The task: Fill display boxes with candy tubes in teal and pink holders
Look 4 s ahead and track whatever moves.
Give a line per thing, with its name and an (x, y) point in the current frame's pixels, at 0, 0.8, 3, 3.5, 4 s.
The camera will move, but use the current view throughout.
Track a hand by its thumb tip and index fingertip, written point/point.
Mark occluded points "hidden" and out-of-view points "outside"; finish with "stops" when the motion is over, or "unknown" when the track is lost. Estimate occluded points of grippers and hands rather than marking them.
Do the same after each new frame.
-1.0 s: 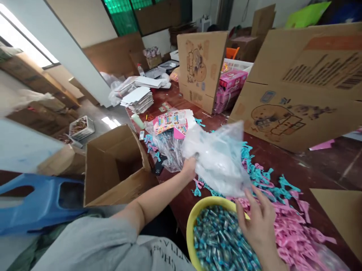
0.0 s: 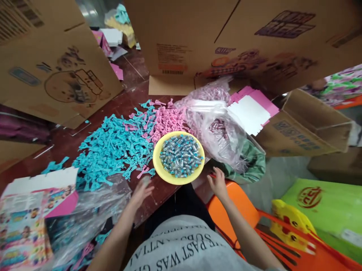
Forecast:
yellow bowl of candy tubes: (179, 157) (164, 167) (58, 236) stops
orange plastic chair: (240, 218) (240, 218) hidden hidden (246, 179)
left hand: (156, 177)/(154, 177) (152, 202)/(150, 198) (186, 185)/(189, 177) (187, 180)/(188, 176) (182, 179)/(188, 172)
right hand: (209, 174)/(212, 166) (195, 158)/(186, 158) unknown

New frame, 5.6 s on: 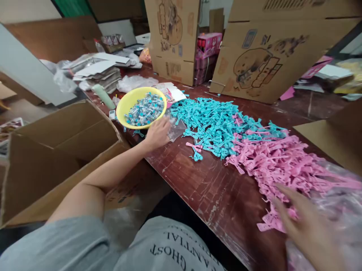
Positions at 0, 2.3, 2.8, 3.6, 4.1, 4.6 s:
printed cardboard display box: (171, 93) hidden hidden (235, 155) (235, 177) (246, 192)
left hand: (165, 132)/(168, 120) (154, 122)/(156, 121) (191, 109)/(175, 94) (237, 156)/(230, 145) (230, 172)/(227, 166) (246, 191)/(257, 165)

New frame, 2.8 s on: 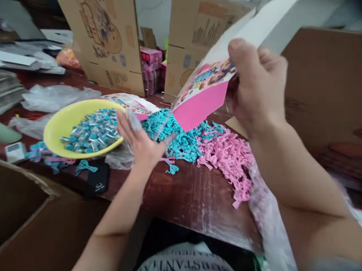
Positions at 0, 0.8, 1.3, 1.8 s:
printed cardboard display box: hidden (226, 175) (236, 193) (264, 203)
left hand: (166, 132)/(140, 116) (216, 165)/(206, 156) (212, 180)/(208, 175) (229, 192)/(227, 166)

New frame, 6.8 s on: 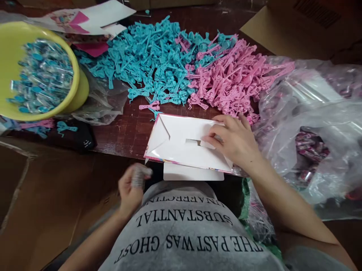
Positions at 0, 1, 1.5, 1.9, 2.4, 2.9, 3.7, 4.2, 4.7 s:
printed cardboard display box: (188, 143) (193, 147) (203, 156) (179, 119) (186, 125) (195, 129) (197, 129) (201, 116) (198, 114)
left hand: (145, 163)/(147, 167) (198, 169)/(187, 156) (222, 184)/(212, 170) (199, 147)/(205, 136) (179, 144)/(184, 139) (183, 142)/(184, 138) (184, 158)/(189, 150) (177, 133)/(181, 130) (188, 110)/(180, 108)
right hand: (204, 136)/(209, 135) (213, 150)/(223, 142) (211, 145)/(219, 139) (235, 208)/(231, 183) (195, 149)/(195, 139) (196, 145)/(203, 142) (201, 155)/(202, 147) (222, 143)/(213, 131) (226, 138)/(219, 142)

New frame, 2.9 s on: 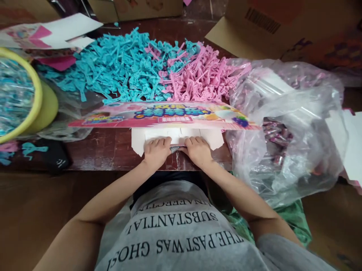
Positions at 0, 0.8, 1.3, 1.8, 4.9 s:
printed cardboard display box: (176, 132) (177, 132) (178, 119) (176, 118) (179, 114)
left hand: (166, 146)/(167, 143) (167, 163)/(171, 153) (156, 139)/(161, 135) (164, 115)/(158, 114) (212, 127)/(208, 125)
right hand: (179, 148)/(187, 144) (183, 157)/(184, 149) (202, 142)/(192, 132) (206, 137)/(201, 141) unknown

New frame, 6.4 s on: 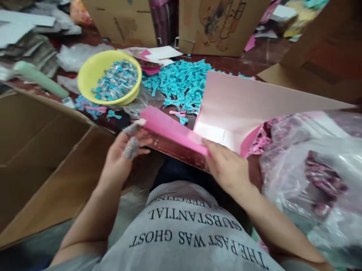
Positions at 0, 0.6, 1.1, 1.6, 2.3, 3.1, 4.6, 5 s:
pink cardboard insert: (174, 131) (163, 145) (177, 144) (178, 144) (179, 142) (184, 141) (185, 146) (187, 146)
left hand: (136, 133)/(138, 126) (154, 131)/(154, 131) (166, 126)/(167, 124) (169, 126)/(170, 127) (178, 129)/(180, 139) (183, 129)/(184, 133) (185, 134)/(182, 134) (167, 152)/(159, 142)
right hand: (204, 155)/(198, 143) (167, 121)/(169, 119) (186, 127)/(187, 125) (187, 125)/(185, 126) (177, 123)/(178, 126) (177, 121)/(182, 128) (181, 129)/(180, 133) (194, 131)/(192, 134)

